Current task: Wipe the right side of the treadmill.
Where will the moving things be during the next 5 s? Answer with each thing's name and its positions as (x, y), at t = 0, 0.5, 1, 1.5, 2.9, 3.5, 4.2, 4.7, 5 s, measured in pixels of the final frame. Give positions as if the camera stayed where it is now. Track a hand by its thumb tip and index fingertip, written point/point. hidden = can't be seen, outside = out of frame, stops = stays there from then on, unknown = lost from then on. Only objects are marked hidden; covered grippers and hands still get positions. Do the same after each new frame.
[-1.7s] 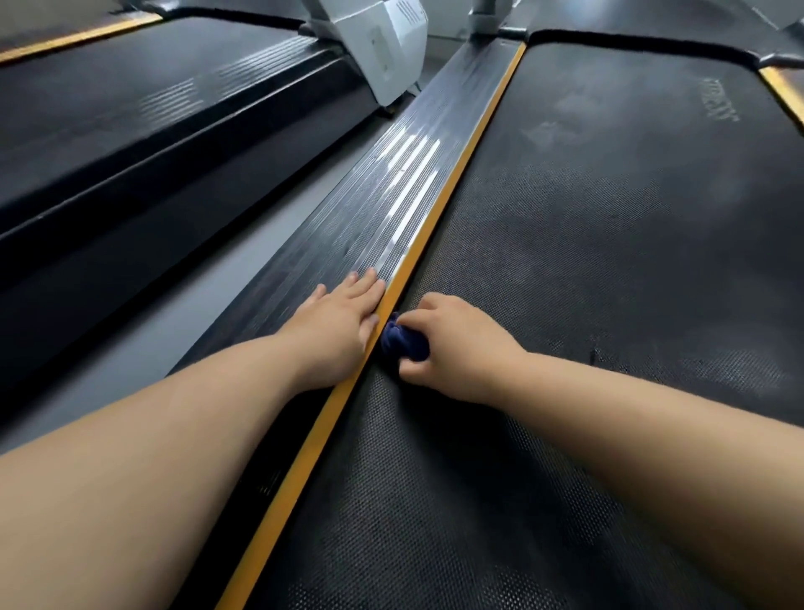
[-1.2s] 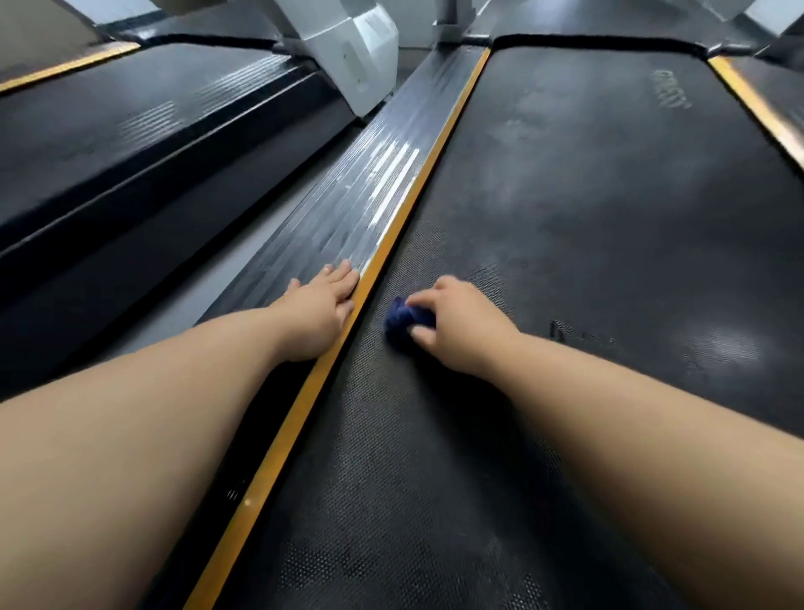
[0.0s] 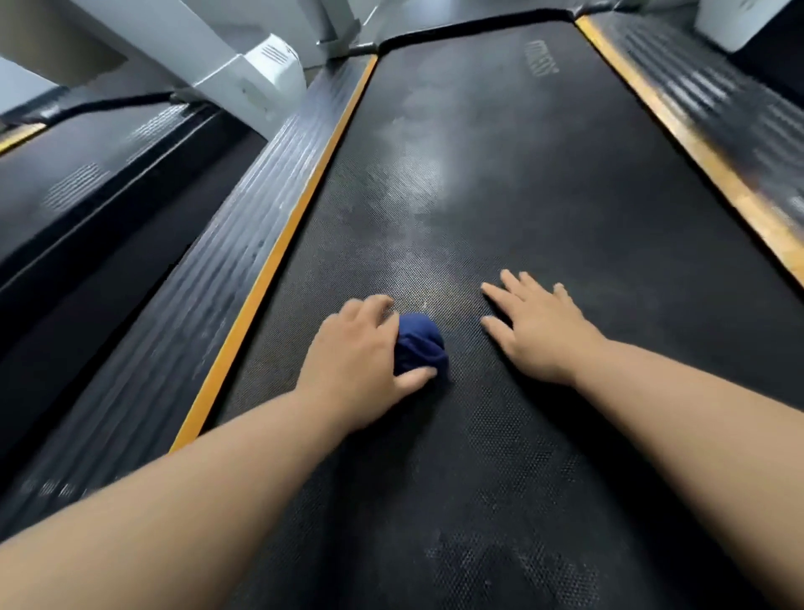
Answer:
blue cloth: (416, 343) (444, 341) (463, 331) (478, 303) (585, 319) (613, 277) (773, 438) (749, 344) (735, 292)
left hand: (433, 368)/(399, 316) (450, 350)/(434, 326) (454, 340)/(465, 312) (470, 304)/(475, 288) (575, 324)/(601, 305) (612, 279)/(626, 256) (748, 448)/outside (738, 348)/(791, 323) (724, 306)/(756, 267)
right hand: (484, 315)/(483, 279) (506, 313)/(480, 278) (500, 320)/(479, 278) (577, 328)/(551, 300) (656, 354)/(619, 326) outside/(792, 302) outside outside outside

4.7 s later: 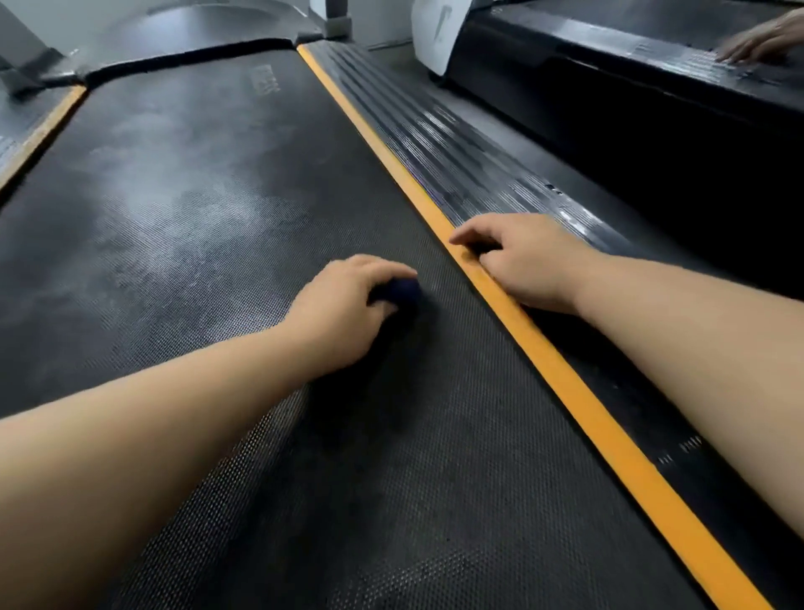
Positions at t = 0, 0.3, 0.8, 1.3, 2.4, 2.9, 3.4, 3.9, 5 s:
blue cloth: (398, 292) (392, 251) (429, 254) (482, 334) (507, 342) (475, 422) (528, 506) (519, 547) (408, 562)
left hand: (392, 298)/(419, 265) (387, 265)/(399, 226) (412, 260)/(435, 236) (470, 350)/(507, 321) (489, 370)/(488, 319) (433, 572)/(302, 460) (436, 589)/(304, 464) (430, 588)/(306, 466) (277, 609)/(225, 512)
right hand: (489, 249)/(450, 239) (509, 248)/(474, 239) (507, 248)/(472, 238) (509, 254)/(473, 241) (575, 324)/(552, 311) (498, 422)/(461, 381) (563, 479)/(522, 462) (560, 535)/(524, 521) (438, 532)/(400, 519)

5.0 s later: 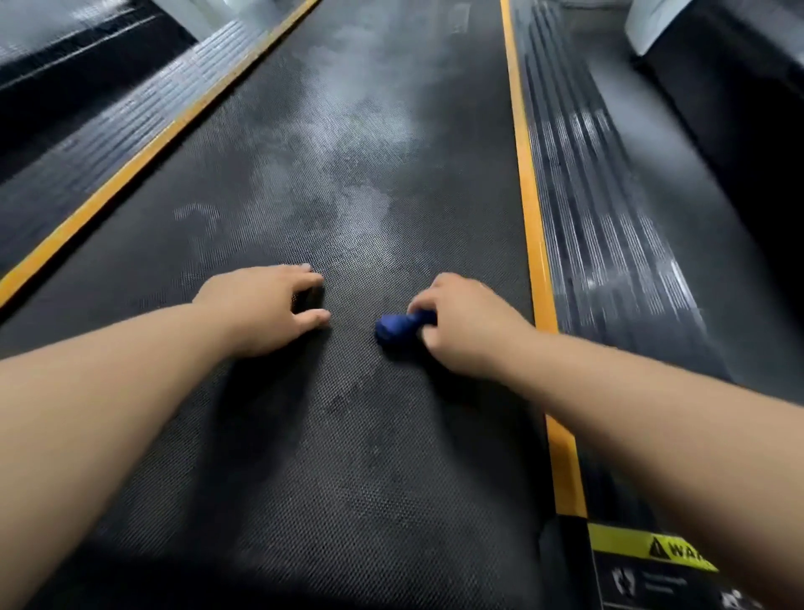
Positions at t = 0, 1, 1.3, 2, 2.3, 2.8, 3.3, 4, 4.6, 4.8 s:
blue cloth: (401, 328) (321, 327) (394, 246) (265, 325) (335, 249) (310, 245) (295, 263) (246, 248) (165, 302) (219, 238)
left hand: (335, 309)/(326, 266) (283, 315)/(293, 275) (269, 329)/(268, 284) (254, 320)/(246, 273) (247, 320)/(239, 274) (250, 323)/(238, 273) (208, 331)/(175, 276) (173, 319)/(162, 268) (154, 293)/(157, 252) (137, 294)/(136, 235)
right hand: (422, 319)/(406, 311) (328, 329)/(314, 316) (405, 251)/(397, 245) (275, 328)/(264, 312) (341, 249)/(347, 240) (322, 246)/(321, 234) (306, 266)/(298, 254) (247, 247)/(257, 244) (178, 299)/(162, 286) (226, 237)/(220, 233)

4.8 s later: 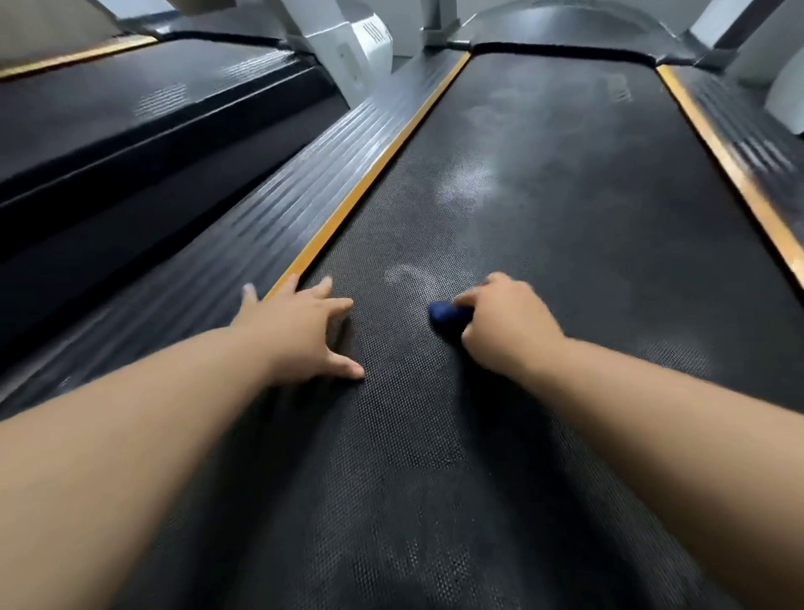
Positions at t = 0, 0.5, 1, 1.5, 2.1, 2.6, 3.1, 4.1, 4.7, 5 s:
blue cloth: (448, 314) (446, 273) (424, 265) (385, 299) (376, 312) (375, 322) (353, 331) (325, 263) (323, 263) (287, 314)
left hand: (370, 375)/(356, 298) (368, 371)/(353, 301) (369, 370)/(354, 301) (370, 370)/(353, 297) (361, 373)/(320, 300) (349, 360)/(328, 300) (338, 349)/(316, 293) (238, 300)/(277, 270) stops
right hand: (462, 317)/(446, 307) (455, 274)/(450, 272) (436, 268)/(426, 263) (397, 294)/(380, 285) (392, 305)/(370, 290) (381, 326)/(363, 310) (371, 321)/(345, 309) (330, 265)/(327, 263) (327, 266)/(315, 264) (294, 313)/(284, 300)

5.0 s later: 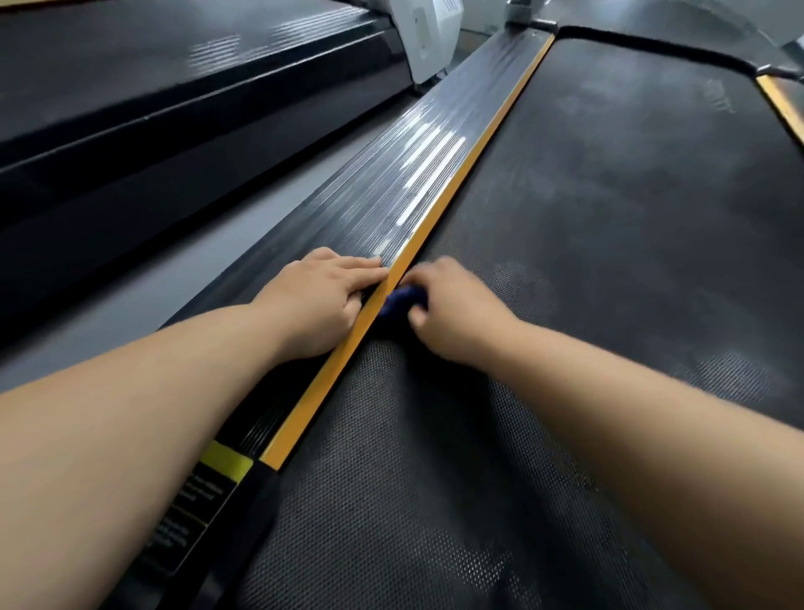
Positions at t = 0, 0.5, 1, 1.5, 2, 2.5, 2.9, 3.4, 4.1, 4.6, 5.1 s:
blue cloth: (403, 301) (434, 341) (527, 437) (526, 387) (494, 278) (551, 301) (587, 426) (537, 422) (398, 347) (360, 372) (411, 403)
left hand: (359, 284)/(395, 257) (444, 352)/(427, 296) (518, 457)/(523, 415) (515, 404)/(541, 375) (497, 291)/(496, 271) (558, 313)/(554, 295) (625, 492)/(574, 374) (307, 448)/(279, 371) (306, 404)/(299, 364) (306, 406)/(312, 369) (304, 424)/(315, 377)
right hand: (413, 300)/(399, 284) (465, 327)/(438, 293) (557, 373)/(550, 327) (618, 373)/(586, 333) (640, 360)/(620, 326) (634, 364)/(619, 325) (653, 365)/(620, 327) (530, 437)/(521, 388) (391, 356)/(389, 320) (353, 392)/(360, 368) (410, 412)/(404, 384)

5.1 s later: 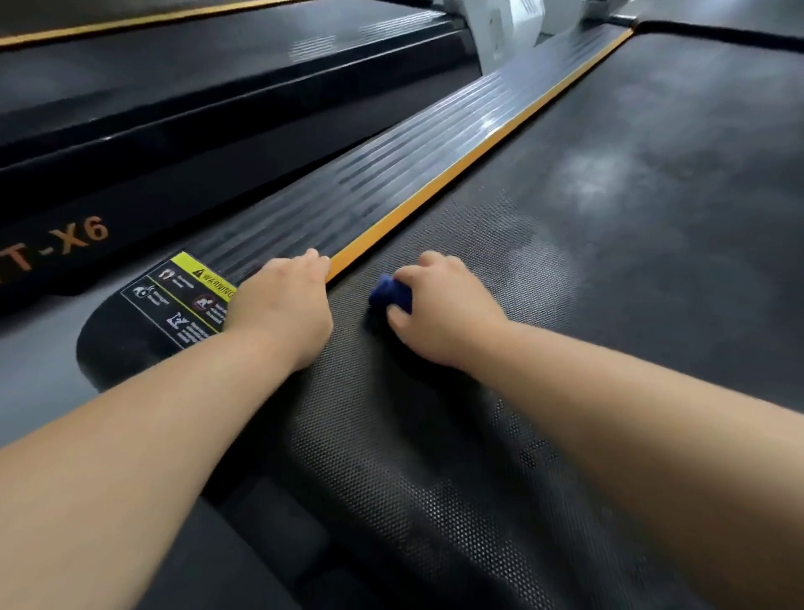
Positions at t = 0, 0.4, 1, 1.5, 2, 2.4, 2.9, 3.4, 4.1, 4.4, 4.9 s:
blue cloth: (391, 296) (458, 345) (543, 345) (606, 362) (663, 406) (659, 441) (678, 445) (717, 454) outside outside outside
left hand: (302, 289)/(320, 267) (406, 311)/(431, 280) (489, 329)/(516, 292) (580, 352)/(600, 312) (640, 372)/(668, 341) (631, 370)/(660, 337) (667, 380)/(704, 370) (659, 393)/(709, 388) (644, 387)/(709, 387) (700, 407)/(708, 403) (784, 472)/outside
right hand: (386, 298)/(389, 283) (454, 346)/(450, 317) (549, 354)/(534, 319) (606, 368)/(598, 347) (679, 411)/(666, 379) (656, 444)/(661, 415) (691, 457)/(691, 433) (735, 476)/(740, 448) outside outside outside

